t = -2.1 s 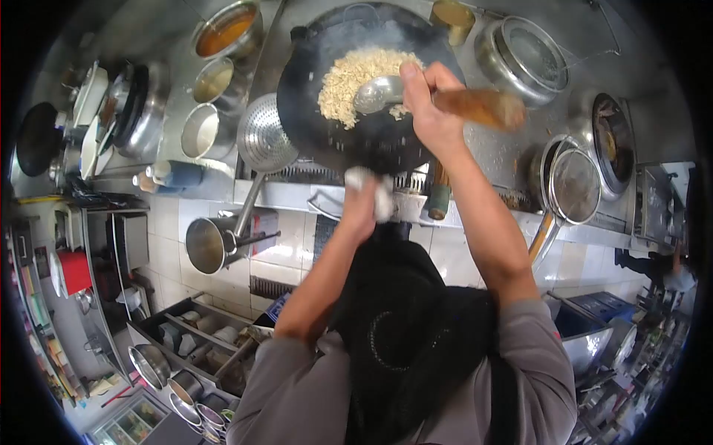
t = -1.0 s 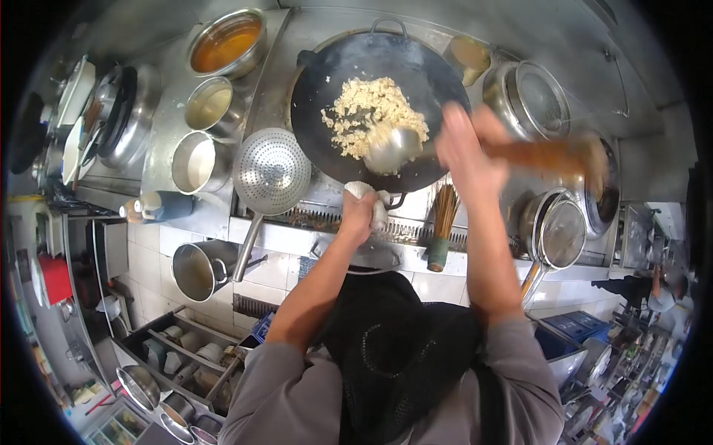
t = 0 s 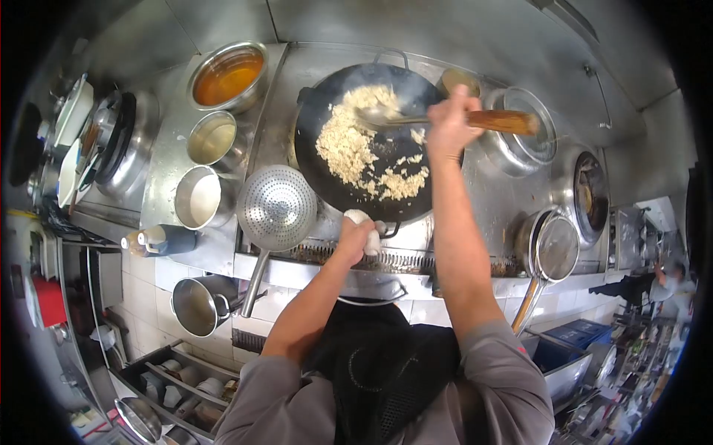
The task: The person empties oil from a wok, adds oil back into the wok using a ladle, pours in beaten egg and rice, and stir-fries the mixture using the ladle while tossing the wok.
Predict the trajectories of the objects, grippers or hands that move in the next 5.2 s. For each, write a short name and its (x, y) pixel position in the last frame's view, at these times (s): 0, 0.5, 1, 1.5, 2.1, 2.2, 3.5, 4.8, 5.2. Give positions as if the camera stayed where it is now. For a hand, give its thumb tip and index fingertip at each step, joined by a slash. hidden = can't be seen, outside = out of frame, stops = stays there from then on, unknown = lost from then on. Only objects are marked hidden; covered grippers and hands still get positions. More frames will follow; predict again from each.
black wok: (377, 142) (393, 224) (389, 186) (377, 148) (374, 141) (375, 140) (376, 145) (380, 192) (400, 217)
metal ladle with wooden handle: (435, 119) (454, 265) (511, 230) (422, 218) (434, 139) (455, 136) (446, 161) (443, 242) (472, 282)
white cloth: (365, 229) (382, 313) (387, 297) (361, 236) (360, 232) (359, 231) (359, 230) (371, 295) (388, 297)
left hand: (374, 223)/(371, 214) (392, 287)/(390, 272) (395, 286)/(385, 266) (368, 228)/(363, 220) (367, 227)/(366, 217) (367, 227)/(366, 218) (365, 227)/(359, 215) (377, 275)/(372, 264) (394, 281)/(396, 276)
right hand: (460, 94)/(458, 114) (458, 228)/(458, 241) (523, 197)/(517, 218) (410, 174)/(417, 190) (463, 110)/(464, 134) (482, 96)/(485, 119) (455, 142)/(459, 163) (437, 210)/(443, 225) (469, 252)/(465, 267)

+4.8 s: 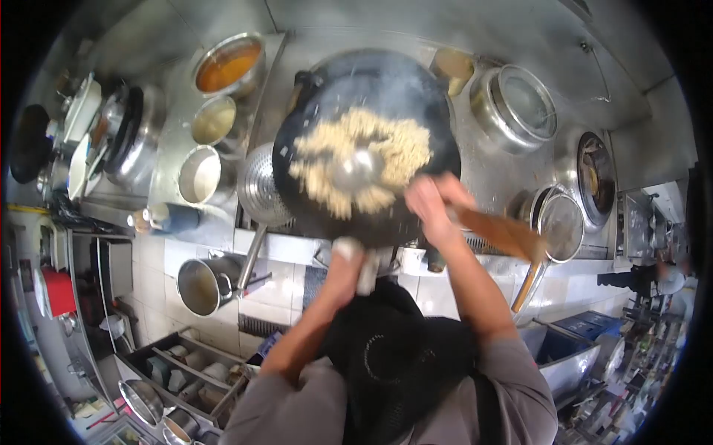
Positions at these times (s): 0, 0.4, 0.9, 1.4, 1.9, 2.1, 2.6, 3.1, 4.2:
black wok: (367, 159) (382, 179) (372, 126) (368, 118) (367, 116) (367, 117) (363, 120) (362, 117) (370, 176)
metal ladle with wooden handle: (421, 198) (452, 237) (400, 127) (405, 122) (424, 70) (384, 80) (366, 138) (416, 104) (441, 207)
white cloth: (359, 261) (372, 261) (362, 207) (358, 202) (355, 201) (355, 201) (353, 199) (349, 200) (356, 270)
left hand: (364, 241)/(360, 231) (378, 244)/(381, 240) (367, 199)/(366, 194) (365, 196)/(360, 185) (361, 196)/(357, 186) (359, 197)/(355, 188) (358, 194)/(357, 190) (354, 196)/(352, 187) (361, 233)/(357, 219)
right hand: (411, 164)/(421, 182) (444, 204)/(443, 222) (407, 103)/(415, 123) (427, 100)/(431, 121) (431, 25)/(440, 48) (379, 49)/(391, 66) (327, 135)/(350, 146) (427, 74)/(433, 96) (422, 166)/(428, 188)

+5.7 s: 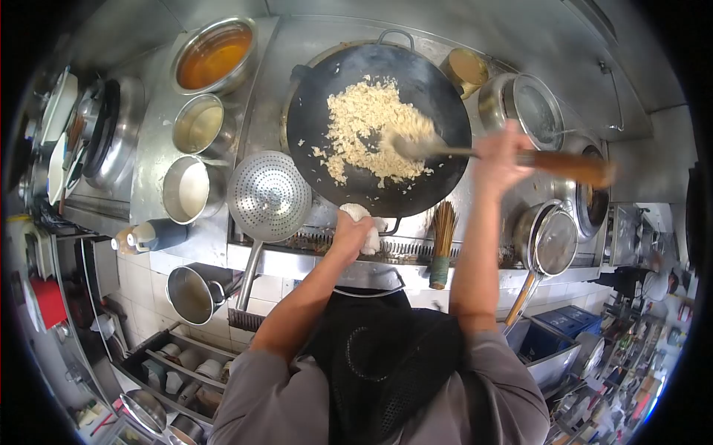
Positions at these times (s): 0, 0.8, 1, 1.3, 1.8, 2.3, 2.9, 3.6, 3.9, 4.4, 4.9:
metal ladle with wooden handle: (479, 154) (390, 130) (385, 201) (451, 204) (461, 135) (437, 141) (426, 174) (488, 202) (517, 141) (450, 110) (401, 139)
right hand: (492, 121)/(492, 143) (363, 105)/(381, 123) (337, 191)/(361, 197) (420, 172)/(435, 194) (481, 99)/(485, 122) (422, 110)/(432, 135) (415, 147)/(425, 167) (513, 160)/(506, 188) (550, 100)/(537, 125) (491, 76)/(486, 102) (376, 110)/(400, 135)

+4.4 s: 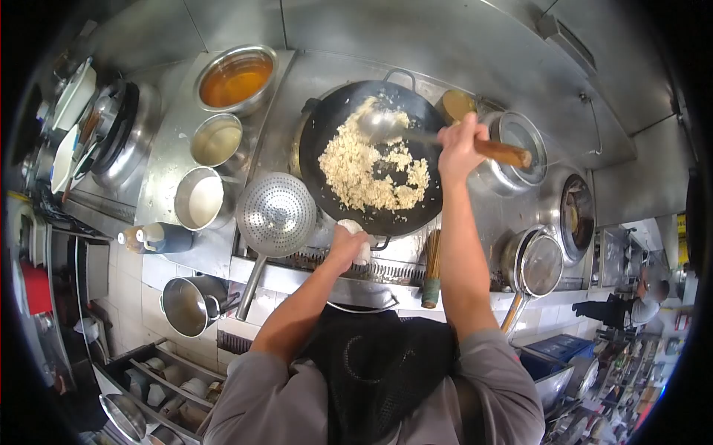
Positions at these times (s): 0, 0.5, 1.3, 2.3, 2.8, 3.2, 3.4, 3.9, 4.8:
metal ladle with wooden handle: (440, 139) (402, 158) (447, 220) (432, 158) (413, 239) (447, 223) (486, 169) (449, 132) (394, 199)
right hand: (472, 111)/(468, 132) (385, 135)/(402, 155) (448, 188)/(450, 208) (418, 123)/(431, 148) (387, 229)/(404, 241) (454, 198)/(456, 218) (502, 132)/(499, 151) (473, 109)/(471, 129) (375, 189)/(392, 204)

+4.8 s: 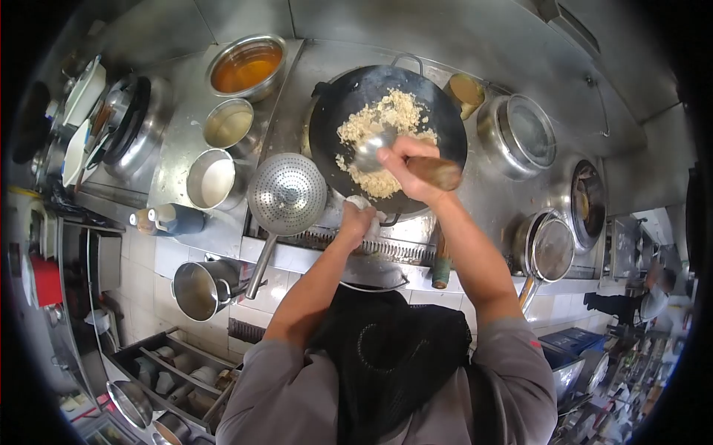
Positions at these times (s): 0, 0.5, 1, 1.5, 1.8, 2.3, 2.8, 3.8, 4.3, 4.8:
metal ladle with wooden handle: (399, 162) (460, 168) (445, 131) (464, 130) (432, 127) (419, 149) (430, 154) (428, 208) (438, 163) (443, 158)
right hand: (380, 153)/(398, 168) (457, 146)/(460, 166) (472, 113)/(474, 130) (481, 89)/(485, 109) (451, 95)/(454, 115) (402, 125)/(419, 143) (417, 129)/(430, 152) (439, 248)/(438, 225) (445, 200)/(447, 174) (458, 205)/(457, 175)

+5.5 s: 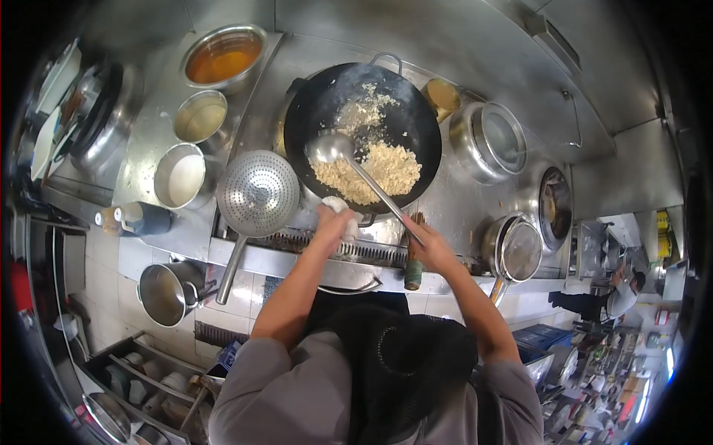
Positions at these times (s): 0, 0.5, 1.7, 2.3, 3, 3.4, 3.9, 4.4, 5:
black wok: (363, 138) (364, 141) (362, 138) (372, 166) (389, 189) (386, 186) (378, 177) (371, 140) (367, 139)
metal ladle with wooden handle: (384, 198) (498, 216) (401, 165) (453, 232) (443, 234) (431, 229) (440, 230) (466, 133) (368, 140)
white cloth: (343, 215) (344, 217) (343, 216) (358, 250) (377, 270) (371, 271) (362, 284) (355, 221) (351, 219)
left hand: (351, 212)/(337, 203) (352, 213)/(348, 205) (352, 211)/(338, 202) (364, 244)/(360, 233) (380, 264)/(378, 259) (373, 265)/(372, 259) (370, 262)/(367, 255) (364, 218)/(361, 209) (361, 218)/(355, 211)
right hand: (421, 240)/(411, 214) (532, 246)/(515, 226) (402, 198)/(411, 178) (478, 277)/(478, 254) (471, 270)/(465, 247) (458, 267)/(452, 246) (459, 259)/(447, 240) (503, 87)/(490, 112) (346, 133)/(363, 145)

